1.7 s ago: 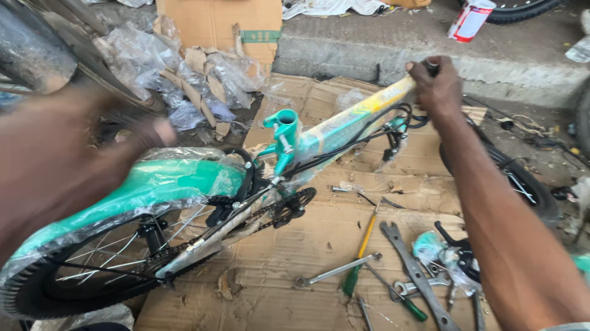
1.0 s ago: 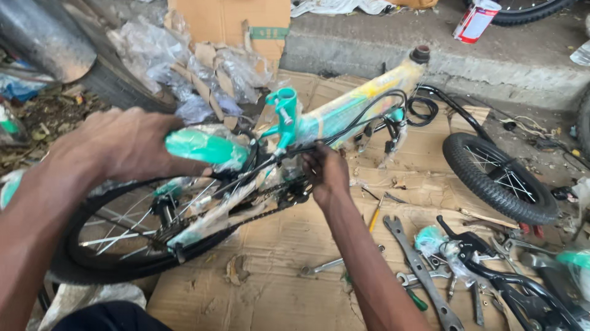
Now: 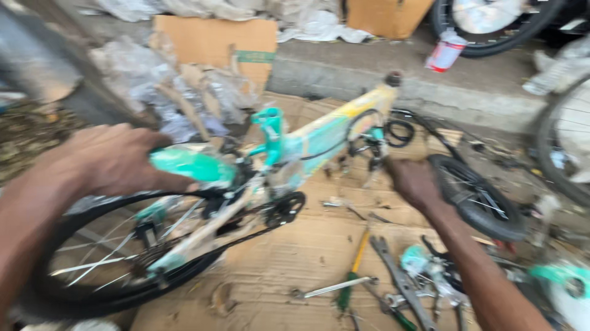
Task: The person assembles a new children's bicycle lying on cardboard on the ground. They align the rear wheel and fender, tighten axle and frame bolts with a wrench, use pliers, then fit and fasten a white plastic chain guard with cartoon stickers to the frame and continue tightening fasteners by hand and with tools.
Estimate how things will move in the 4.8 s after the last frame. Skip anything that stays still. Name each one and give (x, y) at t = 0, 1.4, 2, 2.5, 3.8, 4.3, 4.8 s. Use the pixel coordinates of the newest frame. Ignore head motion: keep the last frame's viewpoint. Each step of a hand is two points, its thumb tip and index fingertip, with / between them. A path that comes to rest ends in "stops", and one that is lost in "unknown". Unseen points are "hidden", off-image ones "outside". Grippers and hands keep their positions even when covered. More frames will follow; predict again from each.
hammer with dark handle: hidden hidden hidden hidden hidden (536, 297) (526, 288)
black brake cable: (355, 124) (373, 102) (384, 114) stops
right hand: (382, 166)/(380, 160) (444, 46)/(452, 45) (370, 147)/(366, 148) (273, 206)/(276, 207) (304, 190)/(303, 199) (435, 275)/(432, 262) (488, 281)/(505, 279)

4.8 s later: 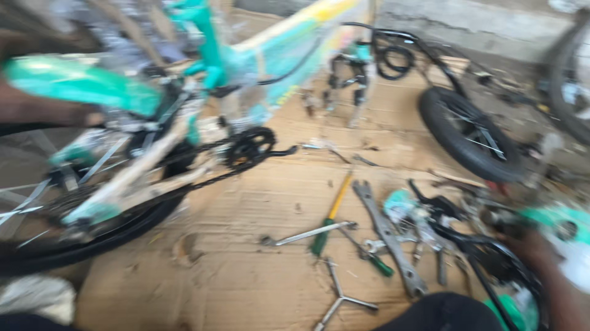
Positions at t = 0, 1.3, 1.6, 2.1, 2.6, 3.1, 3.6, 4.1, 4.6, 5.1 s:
teal and yellow children's bicycle: hidden (212, 109) (211, 109) (210, 111) (209, 113) (212, 108) (211, 115) (209, 116) (227, 150) (229, 149)
hammer with dark handle: (512, 230) (319, 152) (316, 152) (307, 143) (297, 150) (373, 216) (375, 233) stops
screwdriver with green handle and yellow shaft: (333, 213) (333, 213) (333, 213) (333, 213) (333, 213) (333, 213) (333, 223) (328, 233) (310, 104) (301, 110)
right hand: (473, 224)/(491, 221) (315, 141)/(310, 133) (305, 145)/(300, 139) (298, 134)/(293, 139) (293, 136)/(288, 143) (370, 202)/(376, 184) (317, 232)/(335, 220) (364, 215)/(365, 197) (428, 22)/(406, 28) (411, 44)/(388, 44)

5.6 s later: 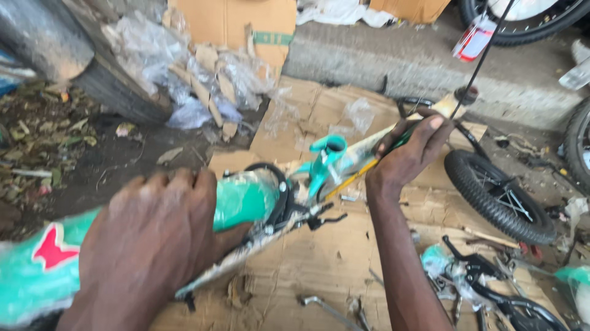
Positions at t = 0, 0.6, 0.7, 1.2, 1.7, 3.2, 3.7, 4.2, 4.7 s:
teal and yellow children's bicycle: (309, 200) (307, 199) (308, 200) (291, 183) (287, 173) (284, 172) (281, 168) (284, 169) (290, 176)
hammer with dark handle: (427, 286) (427, 286) (427, 286) (427, 286) (427, 286) (412, 262) (400, 279) (362, 226) (356, 214)
screwdriver with green handle and yellow shaft: (369, 167) (362, 166) (358, 167) (367, 180) (357, 211) (361, 308) stops
left hand: (247, 231)/(191, 203) (245, 230)/(189, 206) (244, 230)/(186, 206) (233, 195)/(166, 184) (229, 184)/(178, 158) (274, 223)/(280, 189) (279, 218)/(280, 195) (277, 210)/(279, 202) (279, 213)/(281, 202)
right hand: (442, 120)/(420, 115) (432, 117)/(412, 113) (429, 119)/(409, 114) (431, 156)/(428, 155) (407, 216)/(420, 218) (401, 268)/(415, 254) (381, 268)/(394, 263) (354, 230)/(359, 205) (344, 221)/(350, 196)

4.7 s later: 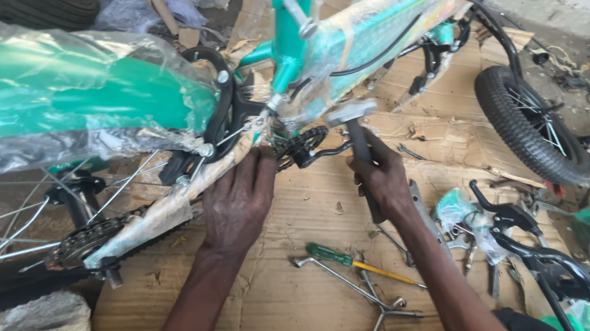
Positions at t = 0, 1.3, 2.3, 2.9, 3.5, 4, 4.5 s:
teal and yellow children's bicycle: (275, 109) (272, 114) (248, 108) (263, 96) (259, 96) (266, 97) (268, 95)
hammer with dark handle: (362, 154) (354, 170) (340, 195) (370, 219) stops
left hand: (262, 162)/(264, 147) (262, 175)/(260, 143) (264, 167)/(261, 139) (281, 148)/(277, 117) (285, 145)/(277, 121) (291, 147)/(277, 116) (291, 141)/(280, 118)
right hand: (347, 164)/(355, 131) (340, 170)/(347, 148) (333, 200)/(334, 176) (316, 146)/(305, 110) (308, 144)/(294, 129) (305, 128)/(312, 110) (303, 133)/(299, 118)

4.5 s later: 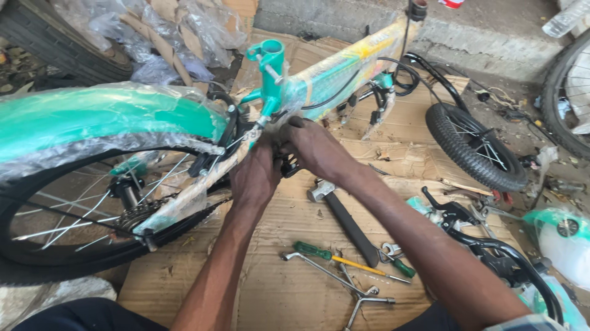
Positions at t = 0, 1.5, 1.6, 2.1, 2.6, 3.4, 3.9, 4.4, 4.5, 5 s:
teal and yellow children's bicycle: (260, 125) (259, 129) (258, 128) (236, 126) (253, 128) (257, 129) (263, 127) stops
left hand: (278, 159)/(270, 142) (281, 159)/(270, 141) (284, 160)/(272, 151) (278, 156)/(270, 146) (195, 150)/(158, 97) (178, 158)/(109, 118) (256, 49)/(259, 61) (264, 57)/(258, 56) stops
right hand: (286, 151)/(283, 139) (308, 130)/(306, 127) (319, 146)/(320, 142) (312, 273)/(307, 261) (390, 248)/(388, 243) (274, 74)/(284, 94) (281, 67)/(285, 71) (271, 63)/(289, 60) (282, 65)/(296, 63) (279, 78)/(300, 52)

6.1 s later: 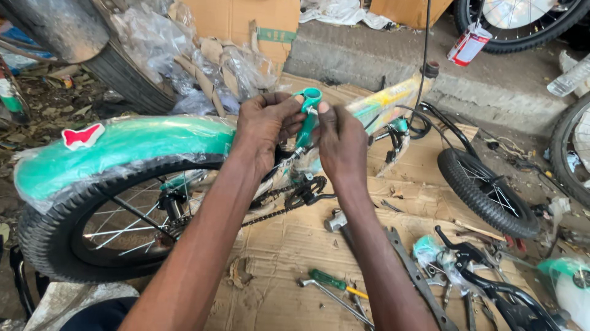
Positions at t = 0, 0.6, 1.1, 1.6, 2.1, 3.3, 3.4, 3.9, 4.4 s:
silver seat clamp bolt: (313, 111) (316, 106) (307, 110) (301, 110) (296, 116) (296, 118) (298, 116) (304, 118) (307, 120)
right hand: (315, 112)/(319, 115) (317, 105)/(328, 106) (320, 111)/(318, 119) (310, 114)/(314, 123) (310, 112)/(315, 117) (313, 110)/(320, 112) (311, 116)/(311, 124) (318, 116)/(315, 122) (315, 121)/(318, 119)

